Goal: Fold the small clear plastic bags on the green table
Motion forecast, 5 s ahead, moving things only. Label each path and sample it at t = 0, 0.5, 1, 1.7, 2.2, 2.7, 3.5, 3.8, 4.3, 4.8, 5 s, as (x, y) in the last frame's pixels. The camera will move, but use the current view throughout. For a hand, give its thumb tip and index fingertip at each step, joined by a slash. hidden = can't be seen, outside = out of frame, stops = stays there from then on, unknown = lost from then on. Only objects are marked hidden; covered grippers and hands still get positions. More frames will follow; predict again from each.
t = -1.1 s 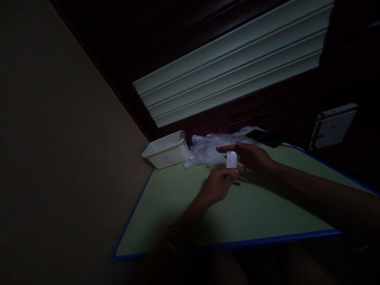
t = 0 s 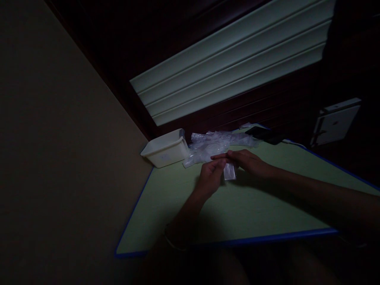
small folded clear plastic bag: (229, 171) (231, 168) (231, 164) (227, 163) (225, 161) (227, 161) (229, 160) (229, 159) (230, 159) (231, 163) (232, 163)
left hand: (226, 159)/(234, 161) (227, 160)/(234, 161) (228, 161)/(237, 163) (225, 160)/(233, 162) (223, 158)/(232, 160) (227, 159)/(234, 160) (229, 162)/(237, 163) (230, 162)/(239, 164) (231, 164)/(239, 166) (233, 165)/(240, 167) (233, 166)/(241, 168)
right hand: (226, 151)/(214, 160) (228, 147)/(216, 155) (230, 144)/(217, 152) (228, 148)/(215, 152) (226, 150)/(214, 156) (226, 148)/(216, 154) (229, 145)/(219, 152) (230, 143)/(219, 150) (236, 137)/(227, 141) (223, 153)/(219, 162) (224, 152)/(220, 161)

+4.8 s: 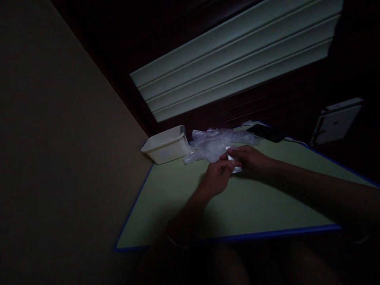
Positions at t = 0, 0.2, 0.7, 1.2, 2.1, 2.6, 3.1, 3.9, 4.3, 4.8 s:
small folded clear plastic bag: (233, 160) (234, 159) (235, 158) (238, 153) (235, 161) (230, 156) (230, 156) (229, 166) stops
left hand: (235, 162)/(242, 164) (236, 163)/(243, 165) (237, 163)/(244, 164) (236, 163)/(243, 168) (241, 166)/(243, 171) (234, 162)/(238, 166) (233, 161)/(234, 162) (225, 156)/(224, 157) stops
right hand: (225, 150)/(221, 158) (226, 149)/(222, 158) (228, 145)/(222, 153) (232, 138)/(226, 147) (226, 153)/(221, 163) (230, 144)/(230, 148) (229, 149)/(230, 150) (226, 156)/(228, 159) stops

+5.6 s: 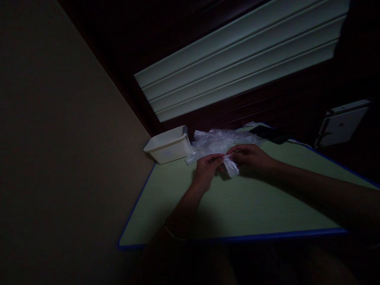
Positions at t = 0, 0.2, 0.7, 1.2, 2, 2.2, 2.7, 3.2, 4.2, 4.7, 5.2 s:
small folded clear plastic bag: (230, 166) (232, 166) (232, 166) (232, 166) (230, 164) (229, 163) (228, 163) (230, 163) (228, 161) (225, 161) (226, 158)

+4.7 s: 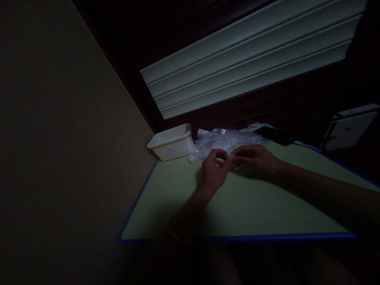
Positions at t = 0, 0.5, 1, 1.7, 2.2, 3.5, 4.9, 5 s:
left hand: (233, 158)/(226, 154) (234, 158)/(233, 156) (233, 160)/(234, 157) (235, 160)/(235, 157) (235, 160)/(235, 159) (233, 160)/(234, 157) (228, 153)/(228, 154) (229, 154)/(229, 155)

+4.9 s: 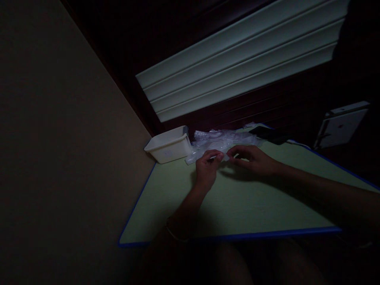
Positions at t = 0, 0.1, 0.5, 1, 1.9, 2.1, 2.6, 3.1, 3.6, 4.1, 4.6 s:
left hand: (223, 154)/(224, 155) (224, 155)/(225, 155) (226, 157)/(225, 156) (231, 160)/(227, 156) (227, 160)/(227, 157) (226, 159)/(227, 157) (230, 161)/(226, 155) (230, 159)/(226, 156) (230, 160)/(226, 161) (228, 158)/(225, 159) (227, 158)/(224, 154)

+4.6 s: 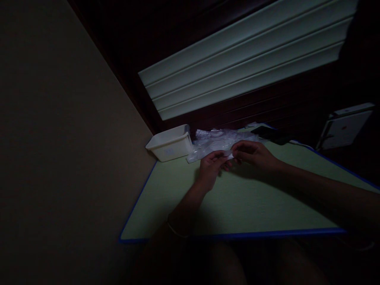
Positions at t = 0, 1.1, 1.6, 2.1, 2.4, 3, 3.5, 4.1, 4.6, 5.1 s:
left hand: (228, 157)/(226, 153) (230, 158)/(226, 154) (231, 160)/(230, 155) (227, 160)/(228, 158) (226, 160)/(228, 159) (230, 161)/(230, 157) (231, 161)/(231, 158) (233, 163)/(231, 160) (229, 161)/(233, 158) (232, 163)/(230, 160)
right hand: (232, 155)/(232, 152) (231, 159)/(229, 155) (233, 159)/(230, 157) (232, 162)/(228, 159) (232, 161)/(227, 159) (232, 161)/(228, 158) (232, 163)/(227, 160) stops

